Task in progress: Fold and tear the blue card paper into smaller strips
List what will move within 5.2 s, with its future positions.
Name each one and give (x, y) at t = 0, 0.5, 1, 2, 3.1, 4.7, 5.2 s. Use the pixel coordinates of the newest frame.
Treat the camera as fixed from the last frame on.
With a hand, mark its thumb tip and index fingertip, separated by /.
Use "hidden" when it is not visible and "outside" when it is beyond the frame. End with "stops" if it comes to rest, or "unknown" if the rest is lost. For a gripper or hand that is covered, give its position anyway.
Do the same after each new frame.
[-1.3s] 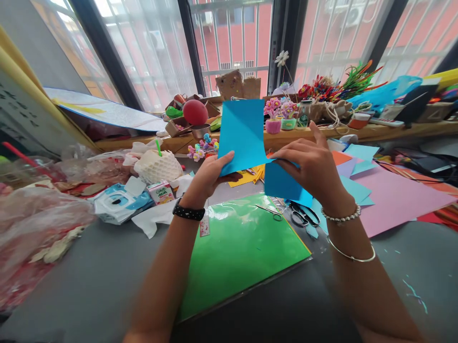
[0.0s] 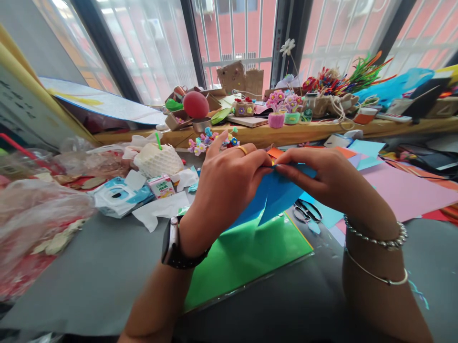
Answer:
blue card paper: (273, 195) (269, 205) (270, 205) (270, 229) (263, 243) (282, 196) (272, 167)
left hand: (279, 171)/(276, 173) (272, 170)/(273, 172) (273, 168)/(274, 173) (279, 194)/(271, 195) (274, 214)/(262, 212) (238, 150)/(239, 140) (233, 143)/(230, 140)
right hand: (280, 170)/(272, 174) (284, 172)/(277, 178) (283, 171)/(279, 179) (291, 187)/(289, 186) (295, 199)/(290, 194) (306, 168)/(310, 166) (331, 135)/(326, 130)

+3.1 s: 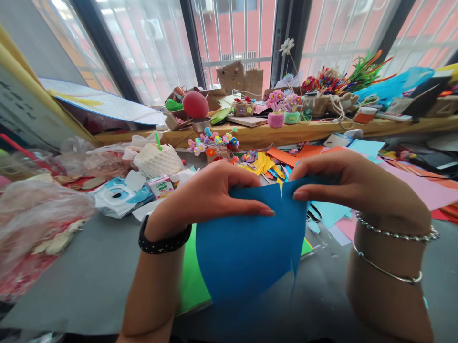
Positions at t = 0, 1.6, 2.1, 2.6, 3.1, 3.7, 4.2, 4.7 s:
blue card paper: (261, 243) (280, 196) (271, 167) (281, 163) (291, 160) (281, 173) (279, 173) (282, 168)
left hand: (273, 214)/(260, 212) (236, 150)/(237, 140) (232, 143)/(229, 140) (231, 134)/(229, 138) (247, 146)/(246, 141) (237, 138)/(232, 149) (238, 137)/(232, 151) (239, 138)/(232, 158)
right hand: (294, 199)/(289, 194) (305, 167)/(309, 166) (329, 134)/(324, 129) (321, 129)/(322, 129) (319, 128)/(317, 128) (322, 126)/(323, 128) (324, 124)/(324, 128) (313, 131)/(308, 132)

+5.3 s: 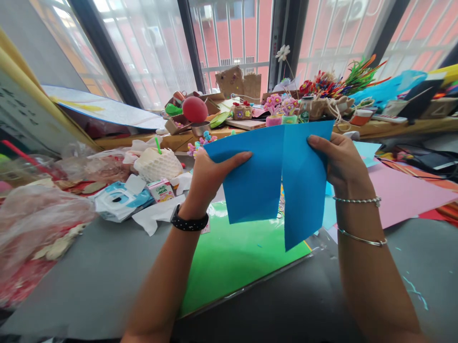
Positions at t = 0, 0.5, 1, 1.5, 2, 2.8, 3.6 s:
blue card paper: (288, 173) (307, 183) (290, 159) (274, 164) (251, 188) (261, 194) (263, 191)
blue card paper half: hidden (251, 176) (216, 121) (241, 218) (239, 232) stops
left hand: (250, 155)/(241, 147) (246, 152)/(235, 150) (205, 131)/(205, 123) (242, 264)/(250, 225) (248, 202)/(246, 215) (252, 214)/(248, 215) (250, 213)/(249, 212)
right hand: (309, 139)/(306, 136) (307, 139)/(307, 137) (310, 140)/(312, 134) (297, 158)/(303, 169) (277, 174)/(266, 168) (277, 203)/(279, 205) (279, 202)/(283, 207)

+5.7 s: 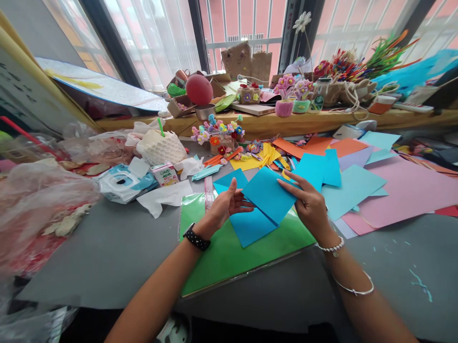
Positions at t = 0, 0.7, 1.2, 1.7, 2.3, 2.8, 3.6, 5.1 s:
blue card paper: (270, 195) (274, 213) (275, 207) (275, 207) (275, 209) (273, 207) (267, 197) (251, 225)
left hand: (243, 182)/(248, 196) (260, 209)/(254, 207) (258, 201)/(251, 208) (257, 200)/(252, 209) (256, 201)/(252, 209) (254, 198)/(250, 205) (249, 191)/(245, 197) (234, 211)/(229, 194)
right hand: (300, 198)/(277, 181) (280, 198)/(273, 196) (281, 196)/(276, 192) (281, 197)/(276, 193) (284, 192)/(285, 197) (284, 192)/(287, 197) (282, 196)/(291, 203) (275, 237)/(264, 219)

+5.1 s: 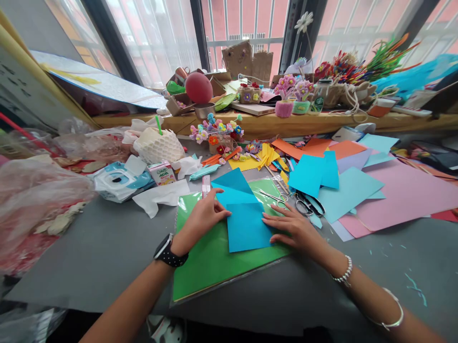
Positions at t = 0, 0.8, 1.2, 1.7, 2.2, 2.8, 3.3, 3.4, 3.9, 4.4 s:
blue card paper: (248, 227) (258, 234) stops
pink plastic ruler: (206, 187) (206, 187) (206, 200) (222, 165) (265, 197) (270, 217) (268, 208) (266, 207) (281, 193) (279, 191)
left hand: (231, 213)/(226, 194) (254, 235)/(263, 224) (252, 235)/(260, 228) (252, 234)/(261, 224) stops
right hand: (272, 239)/(261, 221) (259, 222)/(255, 217) (207, 199)/(204, 200) (219, 178)/(217, 179) (278, 203)/(276, 200) (286, 219)/(281, 226) (281, 217)/(276, 221) (280, 216)/(275, 220) (285, 210)/(286, 213) (280, 204)/(277, 206)

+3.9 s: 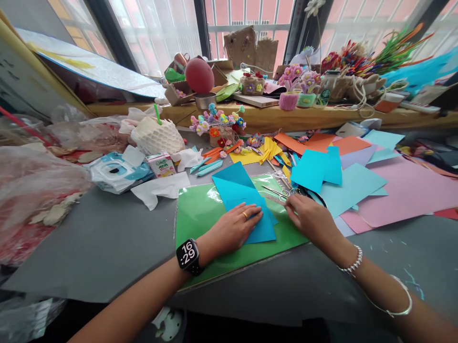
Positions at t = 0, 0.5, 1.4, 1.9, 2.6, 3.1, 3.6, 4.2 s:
pink plastic ruler: (285, 188) (282, 185) (281, 184) (280, 185) (282, 207) (296, 218) (302, 232) (283, 197)
right hand: (288, 205)/(288, 207) (282, 199)/(279, 201) (278, 198)/(278, 201) (277, 200)/(277, 202) (280, 208)/(280, 212) (288, 225)/(282, 226) (297, 245)/(287, 246) (277, 199)/(278, 204)

